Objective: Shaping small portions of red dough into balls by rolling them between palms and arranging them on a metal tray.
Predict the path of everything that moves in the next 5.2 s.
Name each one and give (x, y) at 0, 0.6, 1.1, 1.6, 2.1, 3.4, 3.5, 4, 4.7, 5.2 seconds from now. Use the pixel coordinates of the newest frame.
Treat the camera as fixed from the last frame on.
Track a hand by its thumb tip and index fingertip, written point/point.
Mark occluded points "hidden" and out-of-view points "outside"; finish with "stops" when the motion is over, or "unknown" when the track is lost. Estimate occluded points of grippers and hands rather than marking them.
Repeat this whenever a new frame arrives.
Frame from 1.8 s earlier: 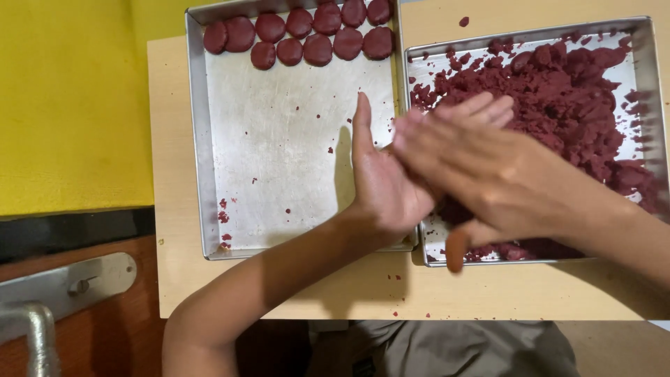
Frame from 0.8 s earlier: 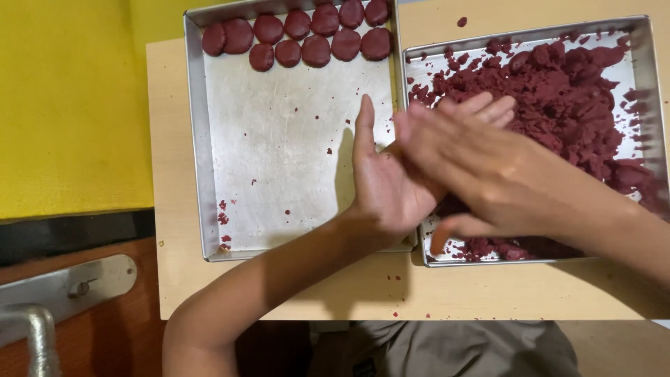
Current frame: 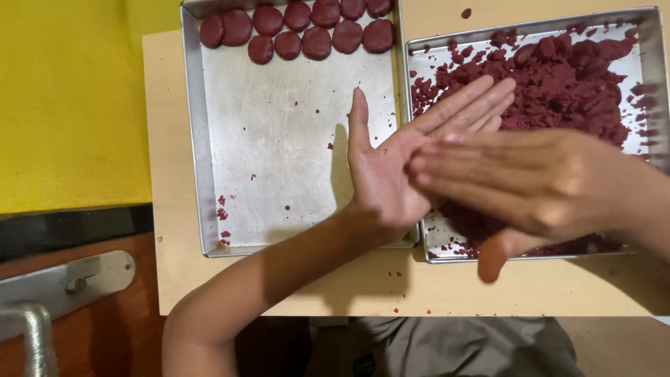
small red dough ball: (419, 170) (426, 157) (433, 146) (421, 174) (401, 156) hidden hidden hidden hidden hidden
left hand: (361, 87)/(491, 83) (370, 90)/(484, 86) (379, 90)/(484, 89) (362, 86)/(486, 83) (367, 92)/(484, 97) (366, 89)/(479, 92) (362, 89)/(481, 86) (343, 91)/(445, 51) (379, 258)/(324, 137) (374, 131)/(395, 63)
right hand: (469, 273)/(427, 171) (469, 286)/(408, 182) (451, 230)/(414, 136) (480, 271)/(424, 177) (456, 259)/(406, 161) (455, 255)/(406, 147) (485, 275)/(405, 168) (389, 229)/(360, 95) (398, 262)/(352, 113) (374, 149)/(356, 68)

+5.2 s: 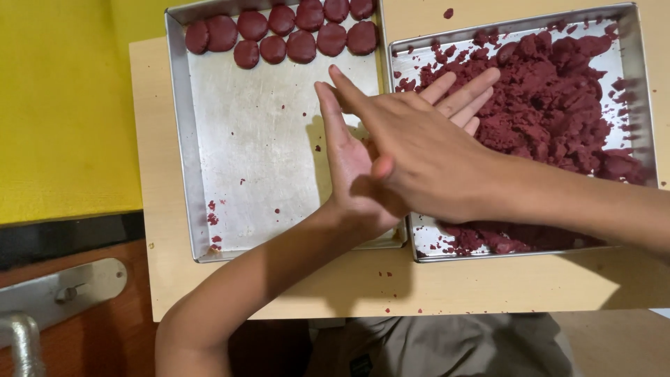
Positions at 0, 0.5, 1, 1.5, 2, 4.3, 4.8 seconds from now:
left hand: (354, 138)/(378, 67) (337, 98)/(419, 52) (330, 81)/(449, 92) (337, 87)/(439, 111) (339, 84)/(448, 88) (342, 70)/(465, 50) (338, 73)/(464, 54)
right hand: (355, 155)/(338, 73) (354, 244)/(324, 91) (418, 172)/(384, 129) (428, 170)/(396, 150) (443, 167)/(397, 147) unknown

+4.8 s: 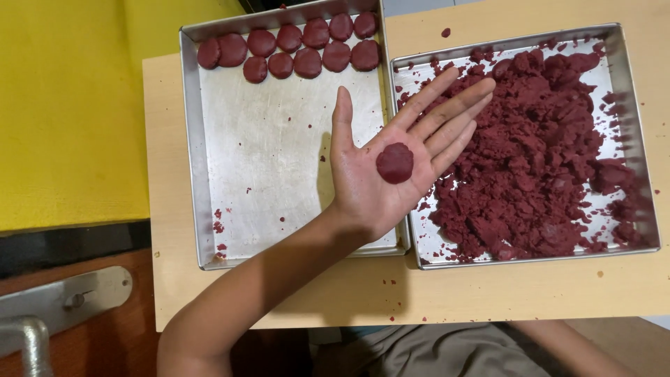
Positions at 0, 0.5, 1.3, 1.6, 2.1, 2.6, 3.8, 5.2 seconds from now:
left hand: (341, 87)/(458, 71) (336, 93)/(474, 79) (346, 93)/(450, 105) (345, 92)/(440, 123) (342, 94)/(437, 124) (332, 94)/(443, 100) (323, 85)/(455, 79) (318, 78)/(457, 69)

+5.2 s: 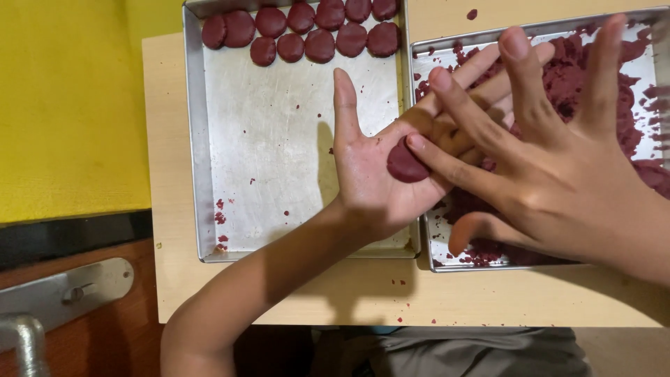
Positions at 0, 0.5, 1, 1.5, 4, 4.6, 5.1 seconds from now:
small red dough ball: (408, 160) (413, 157) (416, 161) (421, 164) (227, 53) (226, 54) (234, 55)
left hand: (333, 64)/(490, 56) (336, 68)/(485, 67) (341, 70)/(487, 71) (346, 72)/(501, 66) (433, 102)/(482, 108) (429, 102)/(481, 110) (368, 93)/(442, 68)
right hand: (444, 258)/(403, 132) (448, 286)/(390, 168) (445, 206)/(398, 166) (461, 272)/(404, 167) (236, 58)/(233, 49) (237, 64)/(214, 44) (487, 33)/(486, 20)

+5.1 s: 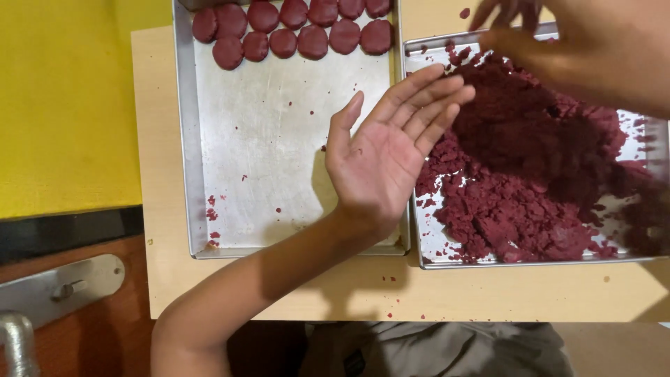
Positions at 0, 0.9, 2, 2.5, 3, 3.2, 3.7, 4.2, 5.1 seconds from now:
left hand: (362, 97)/(437, 73) (355, 98)/(431, 64) (355, 102)/(433, 75) (361, 101)/(432, 76) (364, 102)/(433, 78) (365, 103)/(432, 79) (365, 104)/(432, 80) (370, 104)/(435, 84) (371, 106)/(428, 89)
right hand: (482, 37)/(481, 24) (460, 153)/(458, 116) (467, 144)/(461, 129) (467, 142)/(465, 129) (465, 143)/(466, 130) (464, 143)/(465, 129) (464, 143)/(465, 129) (467, 139)/(465, 126) (470, 142)/(459, 125)

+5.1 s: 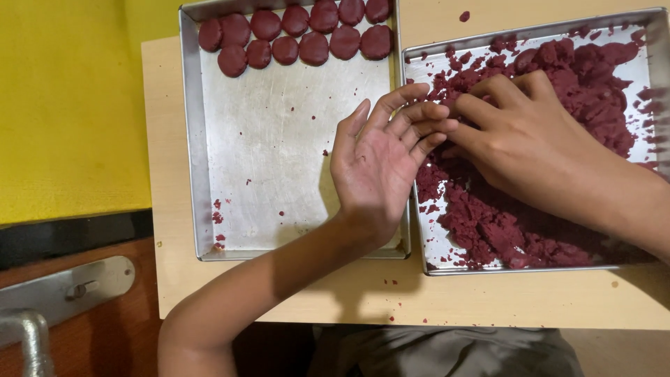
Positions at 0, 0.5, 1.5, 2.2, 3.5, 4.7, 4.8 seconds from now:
right hand: (469, 144)/(457, 127) (465, 145)/(456, 126) (465, 147)/(456, 130) (464, 147)/(457, 127) (462, 150)/(453, 128) (497, 127)/(469, 123) (494, 120)/(465, 113)

